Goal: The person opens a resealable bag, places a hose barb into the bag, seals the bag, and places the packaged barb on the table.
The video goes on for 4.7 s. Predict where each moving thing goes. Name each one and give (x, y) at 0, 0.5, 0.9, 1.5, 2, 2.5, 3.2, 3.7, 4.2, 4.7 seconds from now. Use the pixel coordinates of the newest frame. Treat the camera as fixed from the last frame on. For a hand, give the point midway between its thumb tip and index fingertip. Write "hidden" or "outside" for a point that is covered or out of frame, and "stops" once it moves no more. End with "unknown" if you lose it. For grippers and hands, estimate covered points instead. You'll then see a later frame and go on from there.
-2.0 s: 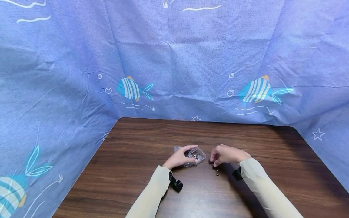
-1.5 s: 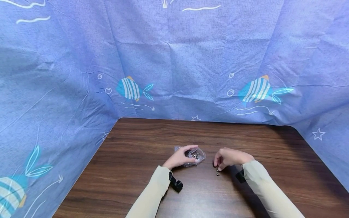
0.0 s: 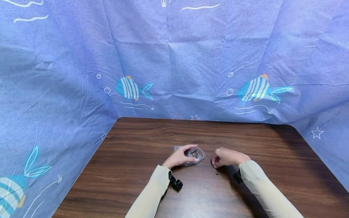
small metal hose barb: (214, 167) (210, 161) (205, 156) (200, 150) hidden hidden hidden hidden hidden hidden
right hand: (216, 168) (210, 162) (206, 156) (202, 151) (202, 152) (206, 157) (216, 169) (219, 176) stops

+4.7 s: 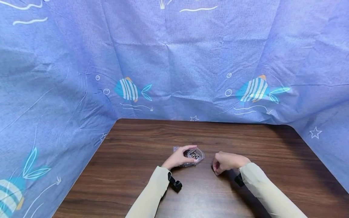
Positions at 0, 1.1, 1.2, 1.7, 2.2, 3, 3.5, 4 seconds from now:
small metal hose barb: (215, 173) (205, 158) (204, 157) (201, 151) hidden hidden hidden hidden
left hand: (197, 154) (197, 154) (197, 154) (197, 154) (198, 154) (195, 148) (195, 147) (197, 150)
right hand: (218, 175) (206, 159) (206, 158) (203, 154) (201, 152) (204, 155) (202, 166) (198, 168)

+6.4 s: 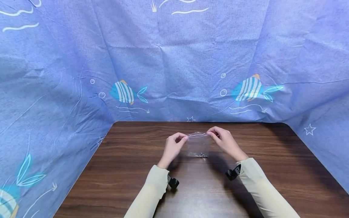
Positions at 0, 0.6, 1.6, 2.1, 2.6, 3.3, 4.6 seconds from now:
clear resealable plastic bag: (197, 145) (196, 146) (196, 147) (195, 147) (195, 149) (195, 149) (198, 161)
left hand: (188, 138) (187, 138) (191, 139) (191, 138) (193, 139) (194, 141) (192, 148)
right hand: (208, 134) (207, 138) (204, 139) (203, 140) (201, 141) (199, 141) (208, 147)

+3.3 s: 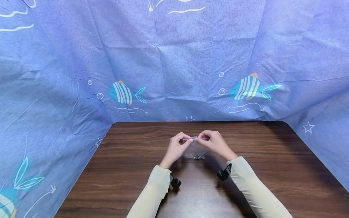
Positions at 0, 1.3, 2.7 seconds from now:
clear resealable plastic bag: (194, 149) (197, 161) (193, 155)
left hand: (193, 140) (190, 148) (183, 140)
right hand: (198, 141) (207, 147) (200, 140)

